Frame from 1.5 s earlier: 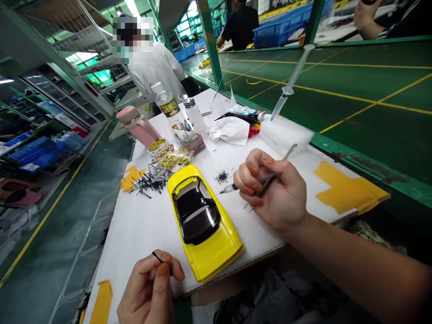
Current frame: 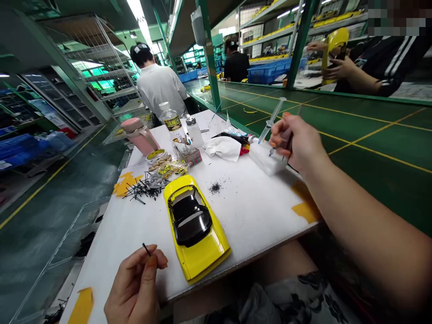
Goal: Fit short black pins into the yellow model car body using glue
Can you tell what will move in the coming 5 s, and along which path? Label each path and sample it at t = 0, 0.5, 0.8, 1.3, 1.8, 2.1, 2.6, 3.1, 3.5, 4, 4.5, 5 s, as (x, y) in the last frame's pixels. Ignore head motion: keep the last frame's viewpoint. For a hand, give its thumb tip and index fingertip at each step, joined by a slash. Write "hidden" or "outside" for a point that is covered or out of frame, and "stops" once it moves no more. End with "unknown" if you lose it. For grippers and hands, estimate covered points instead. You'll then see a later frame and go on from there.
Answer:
metal tweezers: (292, 135) (277, 209) (262, 288) (245, 240) (238, 238) (234, 241) (237, 237) (266, 237) (250, 262) (242, 264) (243, 255) (246, 257)
short black pin: (146, 250) (183, 270) (214, 287) (206, 239) (203, 240) (203, 238) hidden hidden hidden hidden hidden hidden
left hand: (155, 254)/(149, 248) (192, 303)/(196, 299) (205, 306)/(209, 305) (158, 256)/(146, 241) (165, 249)/(145, 227) (179, 241)/(150, 210) (182, 243)/(158, 207) (184, 243)/(165, 208) (184, 245)/(168, 209) stops

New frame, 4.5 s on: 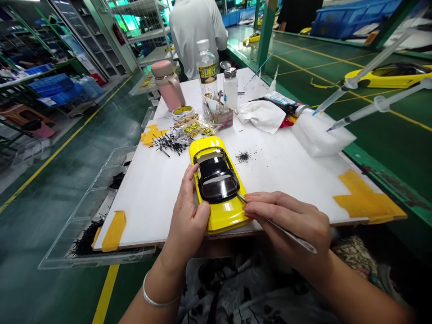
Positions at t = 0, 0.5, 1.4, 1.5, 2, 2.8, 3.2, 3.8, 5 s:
metal tweezers: (277, 224) (279, 226) (281, 223) (282, 223) (287, 212) (298, 142) (290, 136) (277, 148) (281, 152)
left hand: (205, 201)/(198, 166) (203, 201)/(197, 166) (205, 201)/(197, 167) (205, 201)/(197, 166) (207, 201)/(194, 165) (210, 195)/(193, 167) (205, 197)/(189, 170) (203, 197)/(190, 171) (204, 197)/(195, 173)
right hand: (260, 209)/(243, 214) (258, 214)/(246, 214) (259, 209)/(247, 208) (259, 209)/(248, 208) (261, 201)/(254, 205) (271, 153)/(271, 156) (267, 143)/(268, 149) (256, 155)/(253, 158) (260, 159)/(258, 163)

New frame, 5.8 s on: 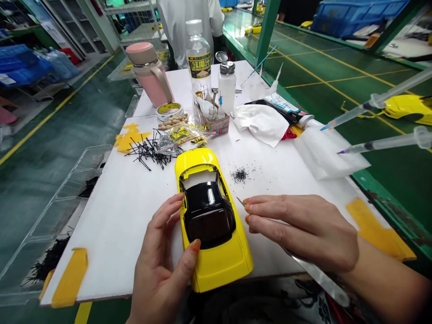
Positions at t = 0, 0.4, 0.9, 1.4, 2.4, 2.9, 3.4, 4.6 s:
metal tweezers: (292, 253) (281, 249) (280, 250) (294, 227) (290, 226) (289, 223) (290, 221) (289, 220)
right hand: (267, 227)/(247, 227) (256, 226)/(242, 228) (255, 224)/(239, 227) (257, 213)/(247, 218) stops

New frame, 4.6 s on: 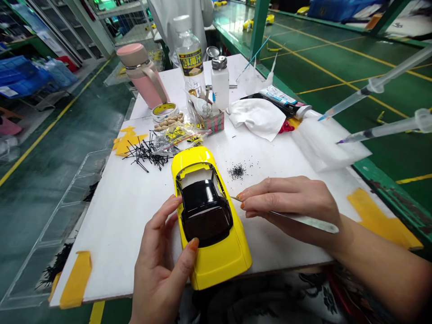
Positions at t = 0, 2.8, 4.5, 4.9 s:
yellow model car body: (405, 96) (405, 96) hidden (224, 232)
metal tweezers: (285, 214) hidden hidden (181, 194)

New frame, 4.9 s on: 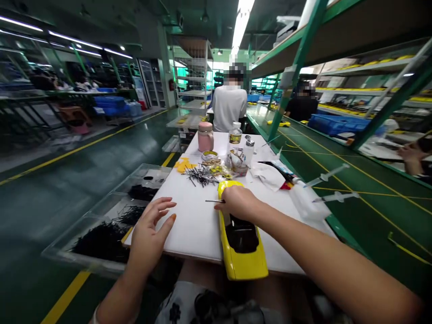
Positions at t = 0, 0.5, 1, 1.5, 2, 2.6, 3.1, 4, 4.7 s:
purple-tipped glue syringe: (336, 197) (336, 197) (336, 197) (337, 195) (357, 202) (327, 234) (330, 236) (281, 241) (270, 239)
metal tweezers: (219, 202) (292, 208) (403, 219) (384, 212) (367, 207) (341, 234) (349, 243) hidden hidden
short black pin: hidden hidden hidden hidden (203, 175) hidden hidden (219, 196) (216, 199)
left hand: (173, 213)/(173, 206) (198, 185)/(196, 184) (193, 180)/(194, 181) (192, 180)/(193, 181) (207, 175)/(201, 168) (242, 238)/(261, 222) (233, 233)/(251, 217) (219, 204)/(224, 196) (217, 206)/(219, 203)

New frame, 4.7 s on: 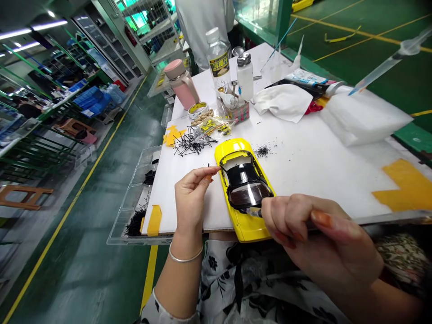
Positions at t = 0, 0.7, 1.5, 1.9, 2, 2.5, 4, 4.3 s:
purple-tipped glue syringe: (287, 216) (337, 206) (339, 200) (373, 178) (384, 167) (352, 166) outside hidden
metal tweezers: hidden (403, 204) (411, 192) outside outside (407, 161) outside hidden
short black pin: (209, 167) (207, 167) (208, 167) (208, 168) (210, 168) (213, 168) (184, 166) hidden
left hand: (213, 174)/(214, 170) (212, 174)/(213, 170) (211, 175)/(213, 172) (212, 176)/(213, 174) (214, 176)/(214, 174) (218, 177)/(216, 175) (191, 170)/(183, 168) (227, 226)/(240, 223)
right hand: (316, 209)/(315, 251) (389, 187)/(381, 231) (366, 183)/(365, 228) unknown

